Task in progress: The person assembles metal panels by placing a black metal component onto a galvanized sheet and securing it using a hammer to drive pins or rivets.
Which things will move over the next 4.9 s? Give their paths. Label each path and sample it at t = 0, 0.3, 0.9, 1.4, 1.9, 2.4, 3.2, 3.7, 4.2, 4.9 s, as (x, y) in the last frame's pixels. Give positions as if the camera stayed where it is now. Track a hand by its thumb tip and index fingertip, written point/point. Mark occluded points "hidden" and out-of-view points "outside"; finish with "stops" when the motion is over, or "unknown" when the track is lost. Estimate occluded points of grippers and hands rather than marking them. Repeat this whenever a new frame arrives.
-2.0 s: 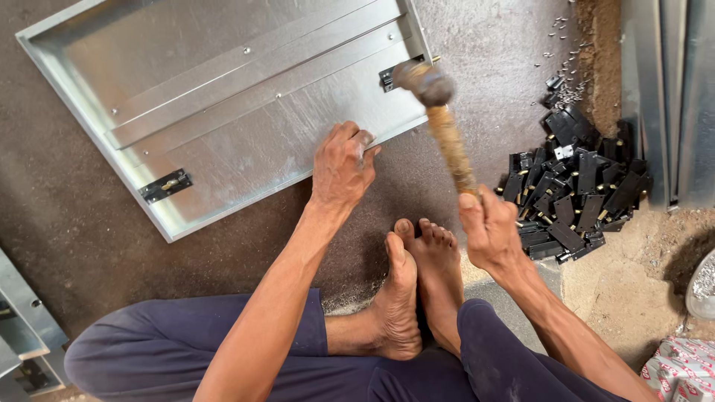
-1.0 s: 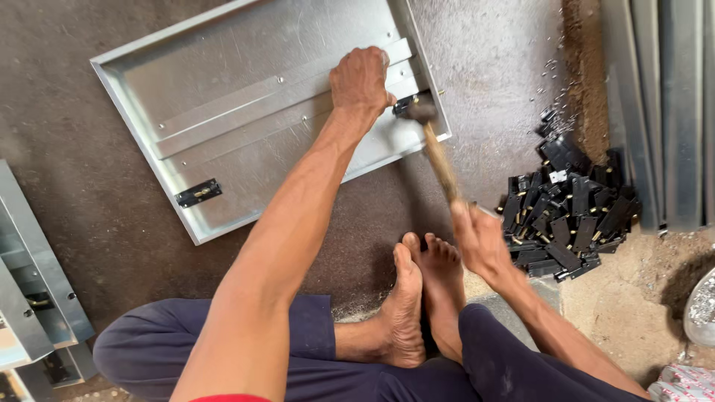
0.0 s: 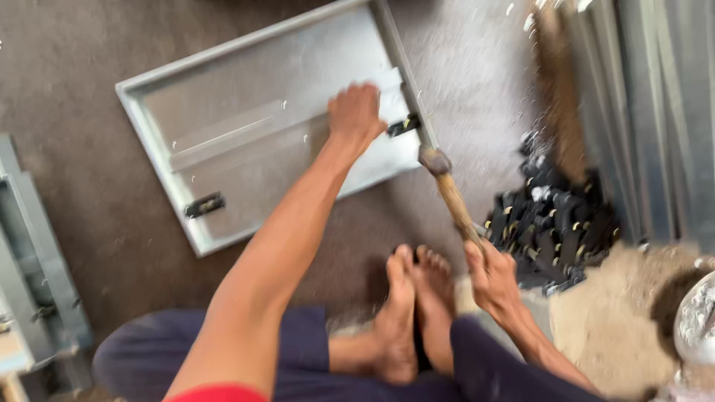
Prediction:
wooden-handled ball-peen hammer: (452, 201) (486, 178) (485, 199) stops
galvanized metal panel: (277, 126) (275, 130) (183, 236) outside outside hidden hidden hidden hidden hidden
galvanized metal panel: hidden hidden outside outside outside outside (278, 178) (246, 201) (246, 201) (247, 194)
black latch with brass pin: hidden hidden hidden hidden hidden hidden (558, 211) (337, 168) (348, 138) (356, 133)
small steel rivet-setting tool: hidden hidden hidden hidden hidden hidden (309, 258) hidden hidden (320, 150)
left hand: (394, 129)/(378, 104) (402, 130)/(374, 111) (219, 264)/(219, 265) outside (104, 136)/(127, 138) (337, 25)/(306, 19) (335, 264)/(315, 250) (352, 178)/(351, 154) (341, 146)/(340, 124) (354, 145)/(345, 127)
right hand: (476, 245)/(478, 254) (491, 217)/(503, 199) (339, 270)/(323, 262) (63, 331)/(44, 330) (321, 327)/(306, 317) (441, 276)/(431, 261) (547, 215)/(563, 212) (490, 138)/(494, 129) (486, 126)/(487, 118) (369, 147)/(381, 141)

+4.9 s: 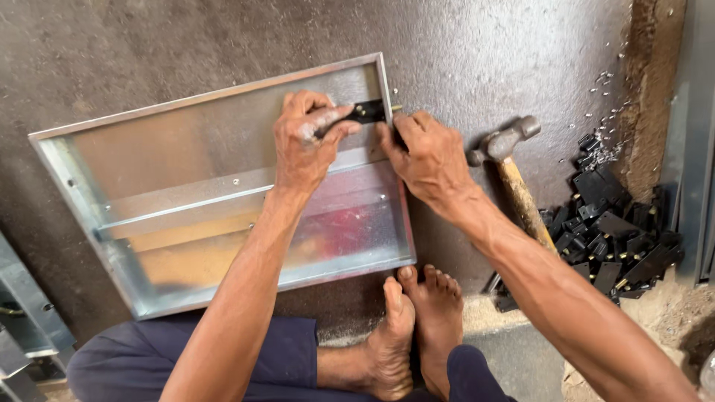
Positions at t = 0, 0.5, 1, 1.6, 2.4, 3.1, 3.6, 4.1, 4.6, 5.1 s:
wooden-handled ball-peen hammer: (522, 195) (507, 197) (510, 177) (448, 143) (627, 176) (596, 185) (562, 190) (529, 169) (544, 133) (555, 178)
galvanized metal panel: (229, 192) (258, 205) stops
black latch with brass pin: (366, 112) (383, 112) (374, 135) (370, 129) (404, 157) stops
thin steel punch: (494, 285) (494, 285) (494, 285) (494, 285) hidden hidden (398, 88) (388, 76) (397, 65) (427, 129)
small steel rivet-setting tool: (320, 132) (347, 128) (345, 131) (345, 128) hidden hidden hidden hidden hidden hidden
left hand: (363, 127)/(353, 103) (377, 108)/(361, 108) (377, 125)/(366, 110) (374, 121)/(365, 119) (492, 301)/(495, 294) (489, 278)/(492, 273) (416, 121)/(424, 103) (394, 83)/(400, 68) (403, 83)/(404, 61) (473, 183)/(481, 175)
right hand: (382, 132)/(398, 123) (487, 204)/(511, 187) (527, 248)/(529, 240) (459, 194)/(472, 206) (622, 242)/(601, 266) (594, 238)/(579, 263) (570, 246)/(559, 270) (554, 241)/(535, 250) (527, 230)/(525, 231) (568, 225)/(566, 257)

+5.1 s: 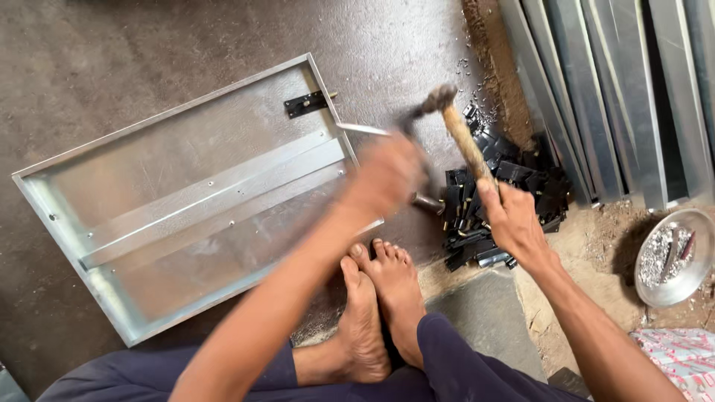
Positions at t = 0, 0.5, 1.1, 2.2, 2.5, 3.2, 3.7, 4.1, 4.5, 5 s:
wooden-handled ball-peen hammer: (466, 145) (460, 162) (460, 99) (495, 203) (495, 203) (495, 203) (476, 185) (417, 144) (386, 142) (397, 135)
galvanized metal panel: (207, 201) (207, 201) (207, 201) (207, 201) (207, 201) (225, 206) (257, 189) (259, 193) stops
black latch with brass pin: (305, 104) (305, 104) (305, 104) (343, 106) (340, 108) (331, 102) (334, 94) (338, 92) (342, 90) (339, 98)
thin steel punch: (364, 130) (444, 192) stops
thick cylindrical steel punch: (427, 203) (328, 81) (335, 86) (447, 255) stops
small steel rivet-setting tool: hidden hidden hidden hidden (308, 249) (240, 243) (316, 242) hidden hidden hidden
left hand: (406, 161)/(411, 154) (332, 95)/(339, 73) (331, 98)/(335, 73) (339, 118)/(323, 106) (333, 228)/(322, 218) (291, 232)/(273, 248) (335, 230)/(323, 231) unknown
right hand: (485, 179)/(495, 208) (482, 204)/(491, 232) (443, 168)/(428, 169) (508, 111)/(518, 104) (500, 98)/(504, 90) (372, 153)/(370, 130) (497, 219)/(520, 206) (441, 202)/(444, 206) (412, 190)/(423, 202) (417, 194)/(427, 210)

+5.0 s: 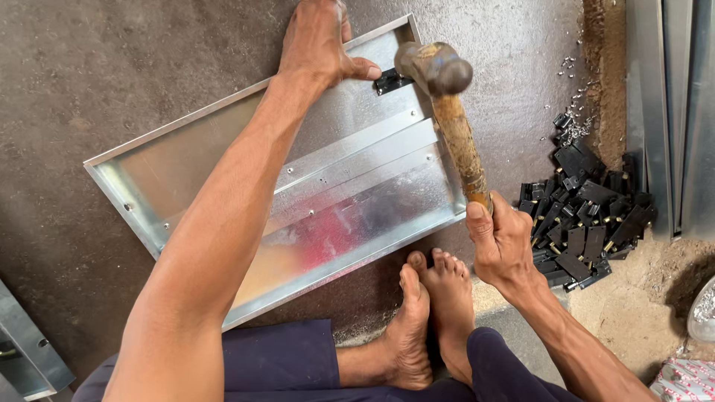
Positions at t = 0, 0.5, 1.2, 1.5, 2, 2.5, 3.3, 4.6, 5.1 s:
wooden-handled ball-peen hammer: (457, 136) (512, 139) (476, 121) (436, 171) (519, 131) (505, 149) stops
galvanized metal panel: (286, 184) (290, 180) (290, 184) (295, 189) (290, 187) (264, 193) (211, 153) stops
black latch with brass pin: (391, 80) (401, 74) (394, 82) (398, 81) (391, 82) (297, 140) (113, 255) stops
left hand: (379, 78)/(344, 46) (381, 79)/outside (371, 81)/outside (379, 80)/outside (386, 93)/(355, 63) (339, 290)/(268, 207) (321, 266)/(302, 249) (343, 182)/(339, 154) (342, 165)/(346, 157)
right hand: (472, 208)/(475, 222) (500, 215)/(487, 212) (491, 201)/(479, 217) (457, 214)/(466, 224) (532, 175)/(549, 179) (435, 213)/(438, 184) (534, 204)/(537, 198) (505, 124)/(505, 122) (401, 145)/(393, 137)

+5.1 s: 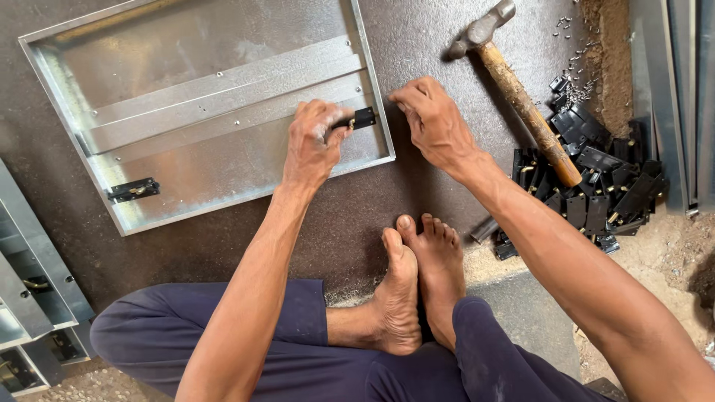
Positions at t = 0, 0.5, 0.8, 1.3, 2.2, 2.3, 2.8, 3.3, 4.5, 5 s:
wooden-handled ball-peen hammer: (517, 97) (517, 97) (517, 97) (513, 77) (424, 122) (463, 117) (574, 168) (629, 134) (535, 181) (496, 178)
galvanized metal panel: (214, 96) (214, 93) (217, 93) (231, 96) stops
black latch with brass pin: (134, 190) (136, 186) (142, 195) (155, 197) stops
black latch with brass pin: (356, 119) (367, 116) (372, 108) (381, 101) (377, 106) (388, 114) stops
thin steel punch: (483, 170) (483, 170) (483, 170) (483, 170) (483, 170) (483, 170) (433, 68) (387, 99) (500, 161) (500, 161)
thick cylindrical steel punch: (484, 229) (484, 229) (484, 229) (484, 229) (484, 229) (484, 229) (484, 229) (484, 229) (446, 164) (384, 78)
small steel rivet-setting tool: (325, 134) (332, 130) (336, 123) (345, 116) (354, 111) hidden hidden hidden hidden hidden
left hand: (346, 127)/(350, 118) (360, 132)/(355, 113) (364, 122)/(359, 106) (376, 115)/(363, 103) (370, 113)/(363, 103) (367, 118)/(362, 99) (433, 103)/(442, 94) (385, 101)/(393, 83) (468, 185)/(462, 165) (388, 88)/(394, 71)
right hand: (402, 103)/(394, 94) (385, 128)/(401, 124) (388, 119)/(399, 117) (531, 126)/(558, 126) (454, 173)/(462, 197) (482, 181)/(480, 202) (567, 228)/(552, 252) (553, 226)/(525, 232) (549, 231)/(544, 261) (516, 230)/(520, 264)

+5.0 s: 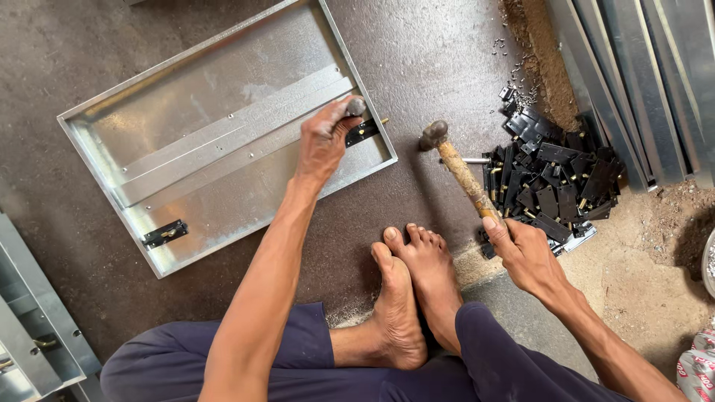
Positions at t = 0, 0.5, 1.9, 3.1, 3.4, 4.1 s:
wooden-handled ball-peen hammer: (464, 179) (613, 136) (503, 177) (503, 177) (486, 158) (415, 149)
galvanized metal panel: (230, 136) (230, 136) (235, 143) (212, 124) (243, 128) (241, 142)
black latch with brass pin: (165, 233) (165, 233) (165, 233) (83, 221) (182, 229) (182, 229)
black latch with brass pin: (362, 132) (362, 132) (362, 132) (344, 50) (355, 107) (355, 107)
thick cylindrical steel punch: (354, 108) (371, 118) (495, 206) hidden hidden hidden
left hand: (357, 115)/(360, 100) (358, 127)/(366, 106) (379, 189)/(345, 138) (331, 110)/(306, 111) (360, 168)/(351, 157) (361, 172)/(356, 163)
right hand: (489, 222)/(501, 254) (520, 208)/(499, 213) (518, 85)/(520, 80) (366, 125)/(367, 107) (488, 181)/(505, 154) (443, 201)/(446, 212)

